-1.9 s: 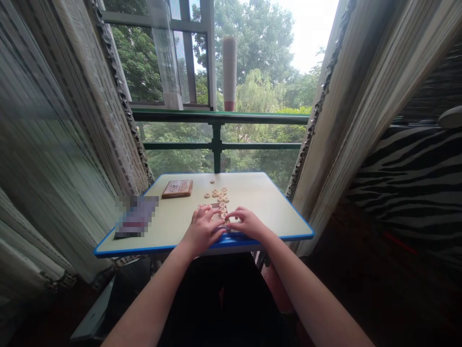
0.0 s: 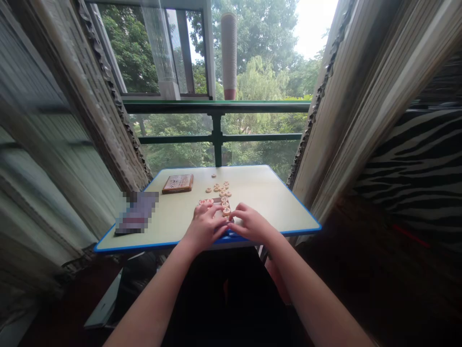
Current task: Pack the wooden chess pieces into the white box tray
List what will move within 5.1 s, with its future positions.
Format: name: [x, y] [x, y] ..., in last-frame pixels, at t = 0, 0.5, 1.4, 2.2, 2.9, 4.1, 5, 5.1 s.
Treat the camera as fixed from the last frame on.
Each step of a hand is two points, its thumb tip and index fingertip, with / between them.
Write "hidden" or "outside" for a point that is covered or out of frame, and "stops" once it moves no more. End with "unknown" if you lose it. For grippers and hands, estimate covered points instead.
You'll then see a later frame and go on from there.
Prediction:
round wooden chess piece with black character: [208, 190] [208, 190] [208, 190] [212, 187] [213, 186] [217, 181] stops
left hand: [226, 226]/[229, 221] [227, 224]/[228, 219] [211, 189]/[215, 186] [215, 189]/[216, 185] [214, 188]/[216, 184] [217, 184]/[217, 178] stops
right hand: [229, 225]/[229, 222] [229, 221]/[227, 220] [223, 182]/[219, 183] [222, 186]/[218, 186] [227, 182]/[221, 182] [221, 184]/[219, 181] stops

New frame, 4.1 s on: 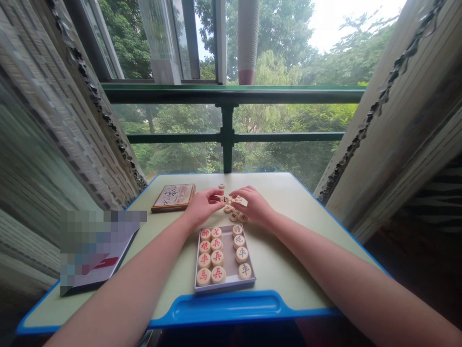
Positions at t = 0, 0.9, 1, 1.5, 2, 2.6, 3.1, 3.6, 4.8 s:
round wooden chess piece with black horse character: hidden hidden hidden hidden hidden [243, 201] [245, 202] [230, 197] [238, 207]
round wooden chess piece with black character: [225, 199] [225, 199] [226, 199] [226, 199] [214, 203] [217, 206] stops
left hand: [226, 204]/[225, 193] [229, 204]/[227, 195] [229, 204]/[228, 195] [229, 203]/[228, 195] [218, 206]/[216, 203] [217, 209]/[216, 203] [216, 203]/[217, 202] [230, 202]/[228, 196] [235, 214]/[234, 206]
right hand: [232, 203]/[228, 197] [231, 203]/[227, 198] [231, 203]/[228, 197] [230, 202]/[227, 197] [245, 197]/[238, 195] [249, 199]/[239, 196] [245, 202]/[245, 202] [230, 201]/[232, 197] [238, 213]/[236, 205]

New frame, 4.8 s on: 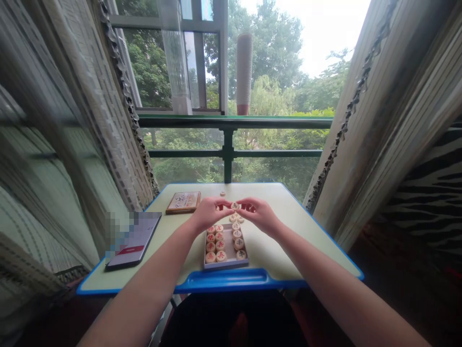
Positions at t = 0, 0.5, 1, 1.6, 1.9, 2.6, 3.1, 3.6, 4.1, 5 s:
round wooden chess piece with black horse character: [235, 206] [241, 253] stops
round wooden chess piece with black character: [222, 194] [222, 194] [222, 194] [222, 194] [222, 194] [222, 194] [222, 194] [222, 194] [217, 191] [226, 205]
left hand: [233, 211]/[232, 206] [234, 256]/[235, 247] [237, 263]/[240, 253] [236, 261]/[239, 253] [237, 262]/[238, 253] [221, 224]/[222, 219] [218, 192]/[223, 189] [224, 195]/[225, 192] [222, 194]/[221, 184] [225, 208]/[224, 202]
right hand: [235, 210]/[234, 205] [246, 256]/[242, 248] [244, 258]/[240, 250] [246, 258]/[242, 253] [247, 257]/[242, 254] [238, 230]/[234, 228] [232, 199]/[231, 198] [234, 198]/[232, 199] [236, 196]/[234, 198] [230, 207]/[227, 204]

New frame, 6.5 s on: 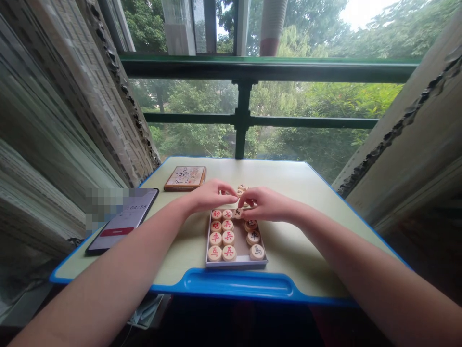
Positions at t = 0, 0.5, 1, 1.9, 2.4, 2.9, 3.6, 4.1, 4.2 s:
left hand: [237, 200]/[239, 201] [239, 201]/[240, 202] [236, 200]/[241, 201] [219, 199]/[222, 205] [224, 191]/[231, 189] [228, 193]/[228, 189] stops
right hand: [245, 214]/[240, 210] [245, 219]/[240, 217] [241, 222]/[238, 218] [237, 220]/[241, 217] [246, 191]/[245, 194] [248, 186]/[242, 188] [249, 187]/[244, 184] [245, 191]/[240, 192] [241, 197]/[235, 197]

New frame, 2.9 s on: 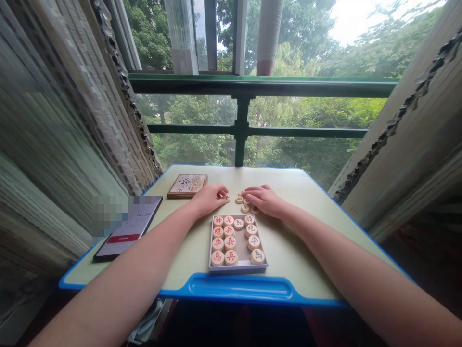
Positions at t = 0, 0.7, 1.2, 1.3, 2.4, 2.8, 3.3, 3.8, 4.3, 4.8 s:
round wooden chess piece with black character: [227, 198] [229, 195] [228, 196] [228, 196] [239, 197] [238, 196] [241, 200] [239, 218] [240, 222] [238, 222]
left hand: [229, 200]/[228, 196] [230, 199]/[230, 193] [231, 200]/[230, 193] [230, 200]/[230, 193] [239, 203]/[238, 196] [241, 202]/[239, 192] [239, 209]/[241, 198] [233, 213]/[235, 212] [233, 218]/[237, 220] [232, 218]/[236, 221]
right hand: [248, 193]/[242, 195] [249, 194]/[244, 191] [245, 198]/[240, 198] [241, 203]/[235, 204] [242, 200]/[239, 197] [243, 198]/[240, 196] [244, 204]/[242, 200] [244, 219]/[241, 216] [243, 223]/[242, 218] [243, 224]/[242, 220]

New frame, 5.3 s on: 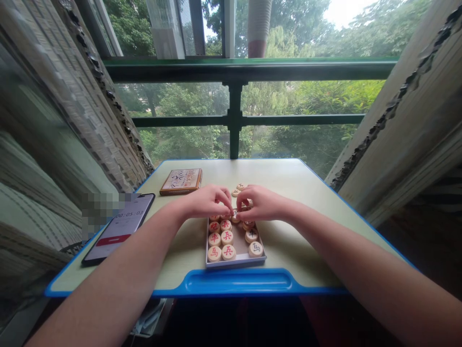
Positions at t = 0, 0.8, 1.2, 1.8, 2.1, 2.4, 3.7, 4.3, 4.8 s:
left hand: [227, 211]/[233, 216] [230, 213]/[230, 213] [229, 211]/[231, 211] [229, 213]/[232, 212] [229, 212]/[230, 212] [232, 197]/[231, 200] [231, 195]/[236, 196] [233, 193]/[232, 187] [236, 195]/[236, 192]
right hand: [238, 217]/[240, 212] [237, 218]/[238, 212] [239, 217]/[239, 211] [238, 215]/[239, 212] [244, 193]/[241, 195] [247, 194]/[245, 196] [254, 191]/[248, 190] [245, 193]/[239, 180] [240, 192]/[237, 184]

